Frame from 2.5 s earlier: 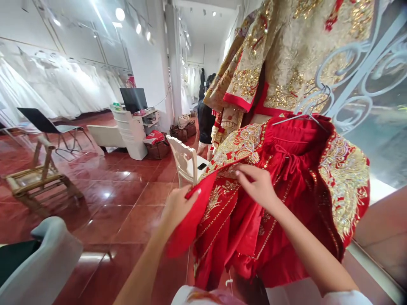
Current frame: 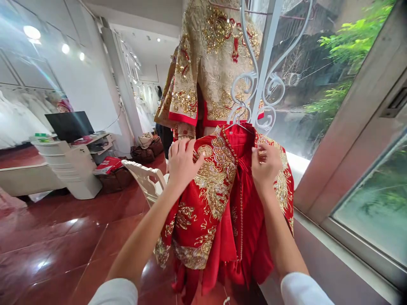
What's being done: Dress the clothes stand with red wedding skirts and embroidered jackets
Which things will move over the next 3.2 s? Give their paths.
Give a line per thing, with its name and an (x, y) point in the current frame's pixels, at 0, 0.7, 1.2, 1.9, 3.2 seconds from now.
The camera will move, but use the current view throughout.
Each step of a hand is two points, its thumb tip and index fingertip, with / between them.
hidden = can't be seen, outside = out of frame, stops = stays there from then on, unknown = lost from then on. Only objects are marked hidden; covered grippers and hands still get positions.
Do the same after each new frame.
red jacket with gold phoenix embroidery: (226, 191) (228, 194) (229, 192) (233, 193) (234, 182)
left hand: (202, 154)/(197, 144) (203, 152)/(192, 141) (217, 140)/(211, 135) (216, 160)/(207, 147) (229, 210)/(233, 205)
right hand: (251, 151)/(253, 145) (242, 203)/(241, 187) (272, 146)/(273, 151) (293, 160)/(281, 158) (229, 199)/(230, 205)

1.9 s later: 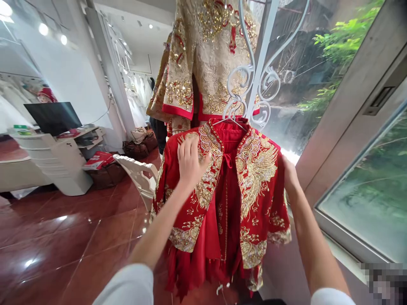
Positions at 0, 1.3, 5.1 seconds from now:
red jacket with gold phoenix embroidery: (226, 186) (227, 176) (223, 164)
left hand: (210, 155)/(201, 141) (222, 204)/(226, 198) (219, 252)/(213, 245)
right hand: (283, 155)/(272, 153) (222, 192)/(224, 198) (221, 253)/(222, 266)

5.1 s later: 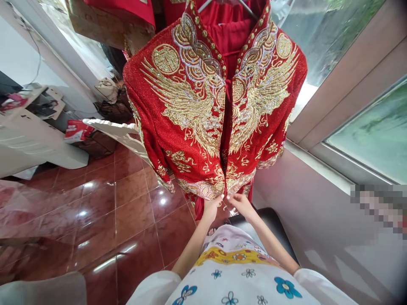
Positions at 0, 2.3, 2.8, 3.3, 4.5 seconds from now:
red jacket with gold phoenix embroidery: (219, 106) (224, 124) (236, 137) (228, 127) (225, 122)
left hand: (223, 195)/(217, 190) (198, 190)/(195, 192) (191, 166)/(191, 175) (147, 109)/(127, 91) (138, 101)/(134, 104)
right hand: (225, 197)/(227, 205) (302, 77)/(299, 78) (303, 98)/(291, 106) unknown

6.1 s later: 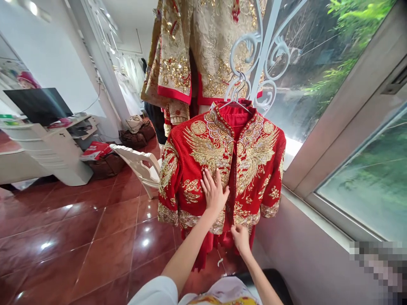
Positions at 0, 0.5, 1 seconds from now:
red jacket with gold phoenix embroidery: (226, 165) (224, 168) (219, 153)
left hand: (225, 185)/(216, 169) (211, 172)/(202, 155) (159, 131)/(159, 135)
right hand: (231, 224)/(236, 233) (243, 166)/(273, 146) (283, 131)/(280, 129)

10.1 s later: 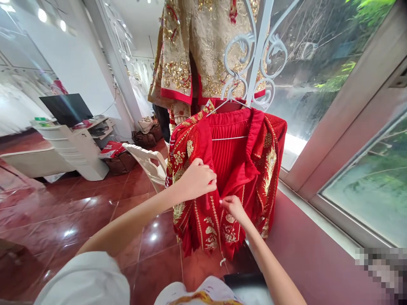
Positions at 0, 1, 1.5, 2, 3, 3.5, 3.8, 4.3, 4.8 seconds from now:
red pleated embroidered skirt: (226, 186) (224, 184) (222, 205) (219, 227) (239, 242) (255, 254) stops
white wire hanger: (229, 119) (229, 119) (229, 119) (229, 119) (229, 119) (218, 118) (203, 94) (216, 108) (277, 130)
left hand: (214, 182)/(208, 189) (173, 133)/(178, 128) unknown
right hand: (220, 200)/(225, 209) (280, 124)/(274, 123) unknown

